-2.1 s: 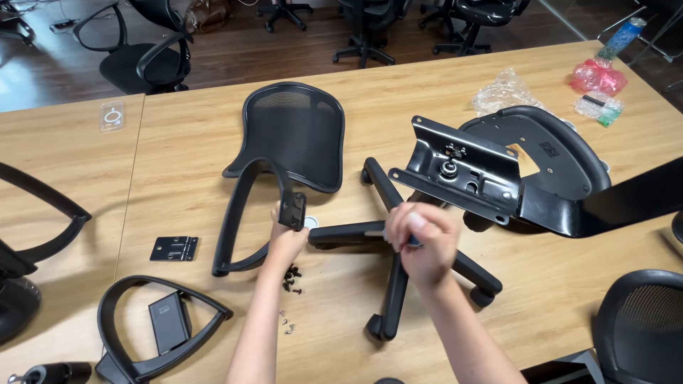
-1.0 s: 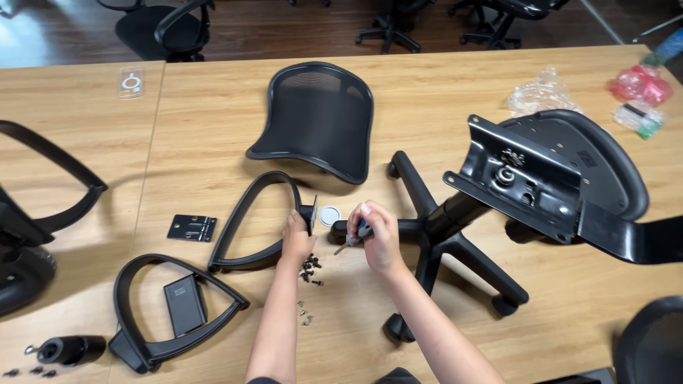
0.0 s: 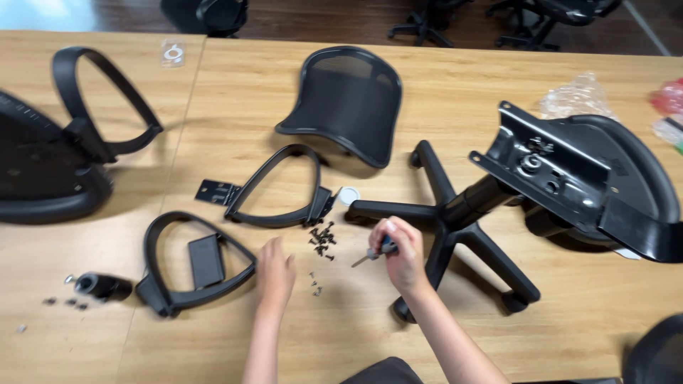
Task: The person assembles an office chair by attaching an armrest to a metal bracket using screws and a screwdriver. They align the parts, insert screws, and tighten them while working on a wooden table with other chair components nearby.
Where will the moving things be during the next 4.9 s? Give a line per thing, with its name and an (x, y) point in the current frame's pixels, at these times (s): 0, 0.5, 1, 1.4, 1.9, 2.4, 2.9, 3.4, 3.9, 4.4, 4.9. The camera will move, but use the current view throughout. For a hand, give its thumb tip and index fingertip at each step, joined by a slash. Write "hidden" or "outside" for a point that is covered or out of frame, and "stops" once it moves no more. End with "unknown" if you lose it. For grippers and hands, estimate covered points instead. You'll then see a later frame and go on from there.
black loop armrest: (213, 228) (217, 229) (242, 240) (313, 227) (354, 230) (342, 200) (326, 197) (352, 210) (397, 258) (415, 279) (406, 279)
black metal bracket plate: (217, 193) (217, 193) (217, 193) (217, 193) (217, 193) (217, 193) (225, 189) (230, 197) (339, 256) (403, 278) (396, 272)
blue and grey screwdriver: (379, 251) (373, 270) (369, 280) (367, 284) (397, 309) (364, 286) (352, 273) (371, 282) (421, 316) (437, 330) (428, 331)
left hand: (290, 257)/(278, 238) (245, 278)/(247, 268) (269, 296)/(274, 282) (334, 338)/(342, 312) (329, 305)/(323, 288) (230, 210)/(228, 194) (235, 205)/(245, 186) (229, 204)/(226, 194) (320, 236)/(328, 227) (371, 289)/(394, 267) (413, 298)/(427, 276)
right hand: (389, 226)/(382, 242) (381, 244)/(376, 261) (362, 250)/(364, 268) (345, 283)/(347, 281) (378, 293)/(370, 293) (354, 268)/(343, 264) (339, 267)/(328, 261) (358, 278)/(345, 267) (410, 303)/(400, 303) (421, 317)/(405, 312) (411, 320)/(399, 317)

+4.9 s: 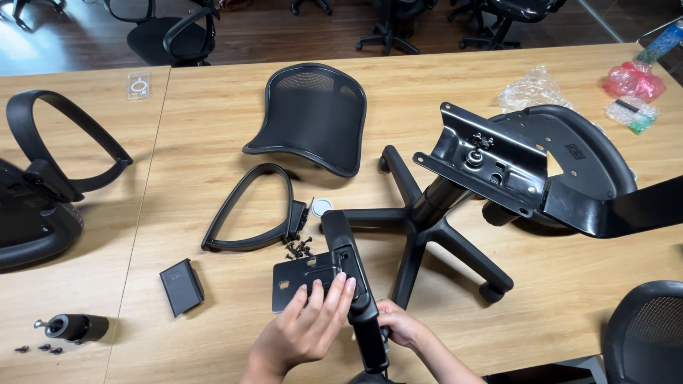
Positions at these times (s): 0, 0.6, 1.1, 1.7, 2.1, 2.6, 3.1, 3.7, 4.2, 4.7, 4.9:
black loop armrest: (356, 283) (354, 279) (336, 272) (331, 277) (329, 286) (331, 285) (335, 282) (331, 238) (323, 207) (318, 201) (315, 202)
black metal bracket plate: (309, 279) (312, 261) (286, 241) (285, 251) (289, 258) (292, 255) (304, 259) (305, 278) (297, 254) (291, 255) (288, 253)
blue and grey screwdriver: (385, 333) (377, 333) (369, 327) (373, 320) (365, 284) (358, 277) (357, 278) (362, 285) (355, 250) (346, 247) (343, 248)
left hand: (338, 304)/(349, 280) (346, 291)/(359, 272) (321, 250)/(324, 231) (314, 264)/(323, 243) (317, 274)/(328, 254) (313, 281)/(328, 261) (323, 289)/(320, 293) (334, 285)/(340, 285) (329, 258)/(319, 228) (329, 250)/(309, 217) (325, 252)/(306, 215)
right hand: (368, 323)/(357, 322) (360, 317)/(347, 311) (346, 304)/(349, 307) (340, 295)/(345, 303) (341, 250)/(338, 260) (333, 247)/(338, 260) (337, 251)/(338, 263) (343, 259)/(337, 258) (334, 251)/(327, 226) (328, 247)/(321, 220) (324, 248)/(317, 219)

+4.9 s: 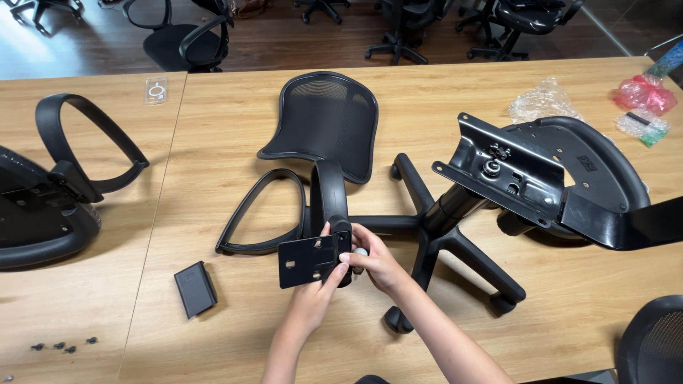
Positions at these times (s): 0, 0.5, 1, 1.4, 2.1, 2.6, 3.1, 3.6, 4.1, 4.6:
black loop armrest: (335, 211) (316, 200) (296, 174) (290, 177) (289, 176) (273, 178) (269, 195) (267, 195) (273, 195) (273, 197)
black metal bracket plate: (311, 261) (287, 244) (266, 219) (264, 223) (263, 223) (251, 225) (252, 242) (252, 247) stops
blue and grey screwdriver: (361, 257) (341, 250) (322, 234) (323, 235) (326, 233) (323, 213) (316, 232) (327, 257) (330, 283) (319, 254)
left hand: (345, 261)/(326, 223) (320, 250)/(308, 219) (301, 225)/(286, 193) (304, 235)/(306, 222) (303, 234)/(306, 223) (291, 235)/(295, 228) (288, 250)/(291, 248) (289, 255)/(293, 254) stops
right hand: (343, 257)/(335, 227) (324, 243)/(317, 219) (304, 218)/(297, 194) (301, 217)/(293, 196) (300, 216)/(294, 193) (309, 218)/(303, 197) (308, 240)/(311, 239) (332, 266)/(318, 257) (335, 291)/(317, 267) (314, 257)/(311, 250)

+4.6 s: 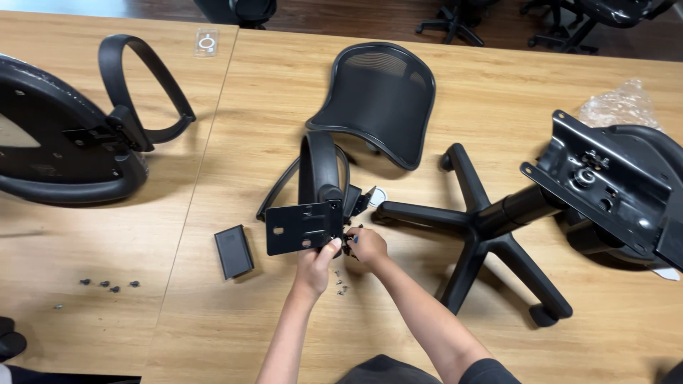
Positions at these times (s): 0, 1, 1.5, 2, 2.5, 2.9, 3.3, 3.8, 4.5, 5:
black loop armrest: (324, 178) (327, 176) (327, 175) (328, 175) (325, 176) (327, 180) (331, 183) (329, 182) (339, 168) (350, 156)
black metal bracket plate: (300, 227) (299, 227) (299, 227) (299, 228) (297, 230) (300, 234) (303, 234) (303, 234) (313, 212) (326, 203)
blue and grey screwdriver: (354, 240) (366, 262) (367, 254) (380, 262) (367, 247) (397, 261) (391, 259) (393, 260) (394, 203) (398, 193)
small black screw: hidden hidden hidden hidden hidden hidden hidden hidden (369, 197) (367, 182)
left hand: (335, 241)/(338, 241) (337, 241)/(339, 248) (336, 241)/(339, 244) (338, 243)/(340, 249) (336, 245)/(338, 245) (338, 249)/(339, 253) (341, 249)/(345, 248) (341, 248)/(345, 250) (351, 227)/(354, 220) (363, 219)/(366, 213)
right hand: (349, 243)/(346, 235) (362, 269)/(353, 253) (365, 256)/(361, 240) (373, 268)/(375, 242) (359, 247)/(359, 233) (357, 239)/(355, 234) (353, 242)/(355, 238) (354, 246)/(358, 243) (373, 202)/(372, 193) (368, 190)/(369, 177)

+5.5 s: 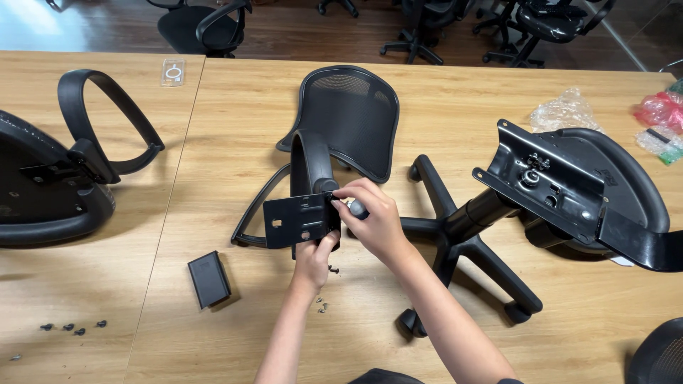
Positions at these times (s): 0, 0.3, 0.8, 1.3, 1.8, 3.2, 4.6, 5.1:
black loop armrest: (317, 171) (318, 170) (319, 170) (321, 177) (326, 181) (330, 183) (323, 182) (330, 185)
black metal bracket plate: (298, 220) (300, 222) (302, 221) (301, 226) (303, 229) (310, 230) (298, 231) (304, 229)
blue and grey screwdriver: (357, 209) (354, 209) (355, 214) (359, 219) (360, 215) (363, 221) (375, 234) (371, 240)
small black screw: (332, 197) (333, 197) (332, 198) (337, 204) (341, 207) (344, 211) (333, 210) (337, 209)
left hand: (334, 231)/(338, 234) (335, 233)/(338, 241) (337, 234)/(339, 241) (336, 240)/(339, 241) (340, 243)/(340, 245) (342, 246)/(342, 242) (337, 246)/(338, 237) (345, 244)/(346, 241)
right hand: (335, 205)/(337, 192) (333, 203)/(341, 197) (338, 205)/(337, 196) (341, 214)/(336, 193) (342, 216)/(350, 205) (346, 214)/(350, 208) (344, 220)/(340, 206) (344, 220)/(339, 219)

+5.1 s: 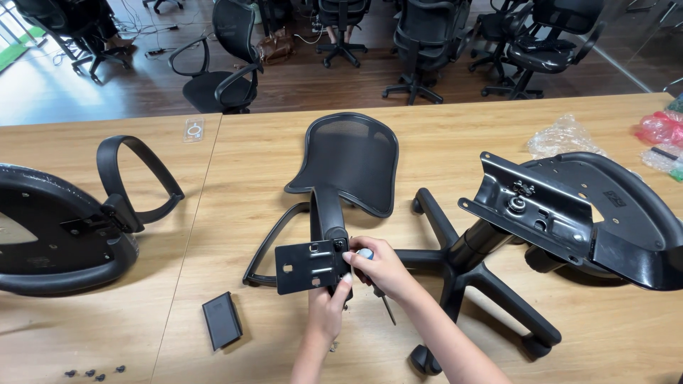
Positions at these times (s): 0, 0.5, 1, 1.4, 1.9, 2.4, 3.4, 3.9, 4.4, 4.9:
black loop armrest: (331, 222) (318, 218) (318, 204) (314, 206) (317, 200) (317, 198) (317, 202) stops
black metal bracket plate: (308, 266) (298, 262) (302, 247) (299, 249) (303, 245) (302, 242) (305, 244) (306, 241) (312, 243) (310, 245)
blue and grey screwdriver: (372, 273) (389, 253) (376, 246) (376, 254) (383, 241) (385, 232) (368, 235) (370, 229) (377, 228) (381, 236)
small black screw: (339, 244) (328, 241) (331, 225) (328, 228) (330, 225) (329, 222) (328, 225) (328, 223) (336, 226) (334, 226)
left hand: (348, 278)/(350, 276) (337, 266)/(335, 264) (340, 249)/(339, 247) (337, 251)/(336, 254) (339, 248)/(336, 245) (336, 247)/(333, 244) (339, 250)/(336, 251) (335, 247)/(332, 245) (341, 251)/(337, 252) (341, 251)/(338, 248)
right hand: (345, 255)/(341, 254) (378, 252)/(376, 237) (379, 245)/(390, 236) (382, 267)/(384, 248) (386, 251)/(395, 232) (391, 235)/(402, 221) (373, 249)/(369, 217) (364, 235)/(379, 215) (379, 236)/(392, 220) (382, 252)/(384, 226)

